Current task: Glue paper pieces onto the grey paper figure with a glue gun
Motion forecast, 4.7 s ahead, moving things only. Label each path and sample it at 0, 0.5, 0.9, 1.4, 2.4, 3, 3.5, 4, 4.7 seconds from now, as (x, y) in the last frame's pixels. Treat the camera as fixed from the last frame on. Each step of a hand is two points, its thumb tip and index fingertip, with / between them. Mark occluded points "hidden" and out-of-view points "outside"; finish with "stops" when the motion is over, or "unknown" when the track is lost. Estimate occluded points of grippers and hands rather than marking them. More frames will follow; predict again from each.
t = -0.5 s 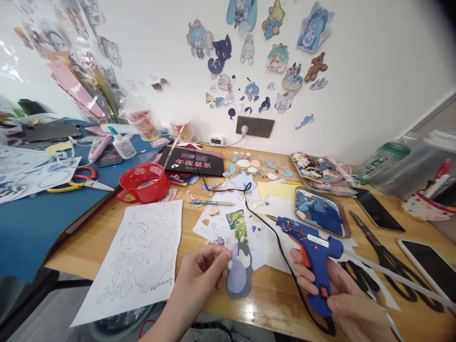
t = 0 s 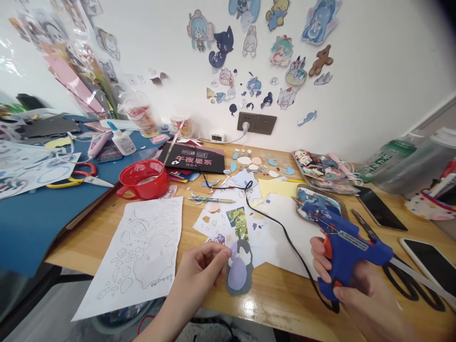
blue hot glue gun: (343, 239) (284, 247) (286, 242) stops
small lavender paper piece: (234, 249) (231, 253) (234, 263) (237, 278) (239, 285) stops
left hand: (233, 247)/(231, 264) (228, 252)/(229, 265) (231, 268)/(236, 264) (225, 283)/(233, 272) (228, 306)/(237, 298) (230, 309)/(237, 297) (228, 302)/(238, 295) (227, 302)/(237, 295) (229, 309)/(236, 299)
right hand: (327, 276)/(319, 248) (315, 262)/(292, 228) (264, 257)/(256, 249) (249, 272)/(245, 272) (259, 303)/(244, 291) (257, 303)/(242, 287) (249, 292)/(242, 286) (248, 289)/(241, 285) (246, 287)/(238, 289)

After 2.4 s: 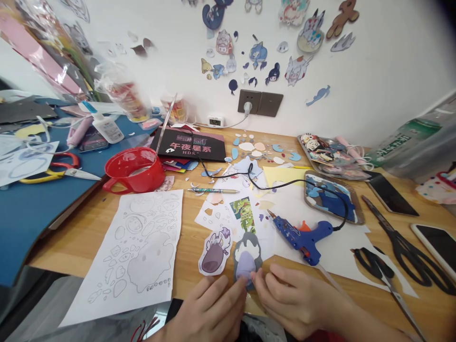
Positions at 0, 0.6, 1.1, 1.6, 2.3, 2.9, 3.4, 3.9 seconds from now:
right hand: (272, 301)/(254, 286) (270, 300)/(252, 283) (259, 287)/(251, 281) (258, 285)/(250, 280) (256, 283)/(247, 284) (253, 265)/(249, 275) (263, 259)/(255, 268) (253, 267)/(252, 276)

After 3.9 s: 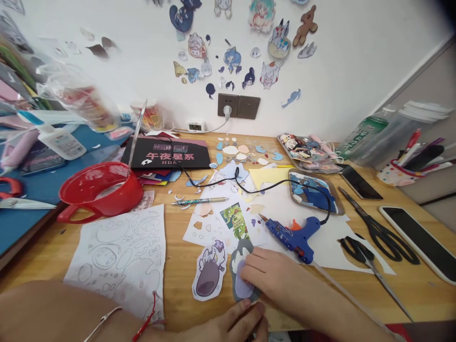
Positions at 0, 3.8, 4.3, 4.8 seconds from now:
tiny lavender paper piece: hidden hidden (251, 140) (258, 244)

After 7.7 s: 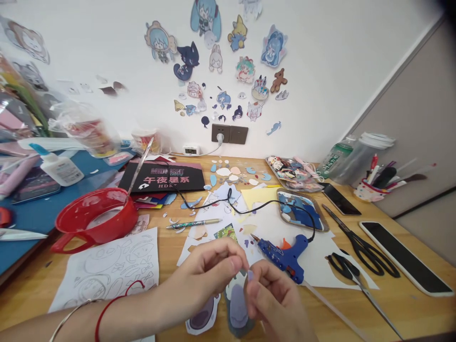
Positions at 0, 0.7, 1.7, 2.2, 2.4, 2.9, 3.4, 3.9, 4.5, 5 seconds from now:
tiny lavender paper piece: (250, 276) (248, 275) (247, 278) (252, 282) (251, 283) (249, 286) (250, 289) (254, 288) (255, 290) (249, 292)
left hand: (248, 258)/(240, 278) (254, 269)/(239, 280) (249, 271)/(238, 279) (253, 279)/(241, 283) (252, 285)/(242, 290) (250, 284)/(240, 290) (249, 286)/(240, 294) (252, 291)/(246, 296) (237, 269)/(242, 266) (233, 303)/(239, 284)
right hand: (250, 280)/(249, 291) (248, 277)/(247, 274) (254, 266)/(244, 278) (263, 288)/(255, 288) (266, 291)/(255, 291) (273, 286)/(269, 285) (268, 295)/(256, 300) (255, 295)/(251, 289) (259, 285)/(256, 295) (254, 290)/(254, 305)

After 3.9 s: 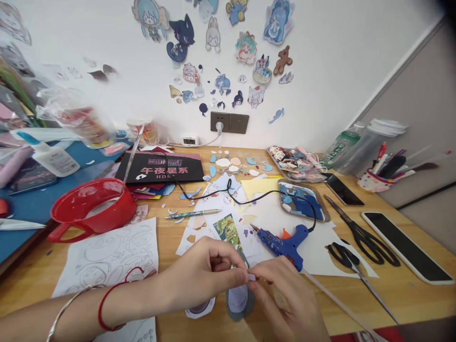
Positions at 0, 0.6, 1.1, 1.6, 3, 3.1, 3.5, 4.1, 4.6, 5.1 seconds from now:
left hand: (250, 279)/(243, 284) (236, 258)/(240, 255) (231, 289)/(238, 272) (232, 288)/(238, 271) (233, 288)/(237, 274) (233, 285)/(237, 274) (232, 240)/(235, 244) (228, 276)/(239, 261) (227, 275)/(238, 261) (238, 278)/(248, 277)
right hand: (253, 283)/(248, 277) (257, 273)/(255, 282) (252, 277)/(253, 291) (251, 278)/(258, 298) (256, 283)/(244, 284) (258, 282)/(246, 281) (258, 283)/(244, 279) (256, 282)/(247, 284) (255, 281)/(246, 285) (297, 267)/(293, 244)

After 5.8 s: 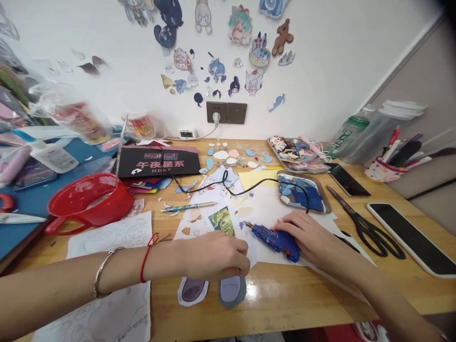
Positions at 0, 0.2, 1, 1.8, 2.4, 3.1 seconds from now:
blue hot glue gun: (278, 240) (279, 244) (316, 280) (320, 293) (284, 245) (278, 227)
tiny lavender paper piece: hidden hidden (242, 269) (243, 269) (239, 270) (257, 260)
left hand: (240, 271)/(240, 278) (239, 270)/(241, 279) (228, 266)/(236, 276) (227, 265)/(237, 278) (226, 264)/(233, 278) (253, 257)/(255, 260)
right hand: (290, 232)/(274, 230) (291, 236)/(277, 233) (287, 278)/(299, 282) (301, 268)/(301, 281) (294, 241)/(281, 227) (286, 261)/(263, 256)

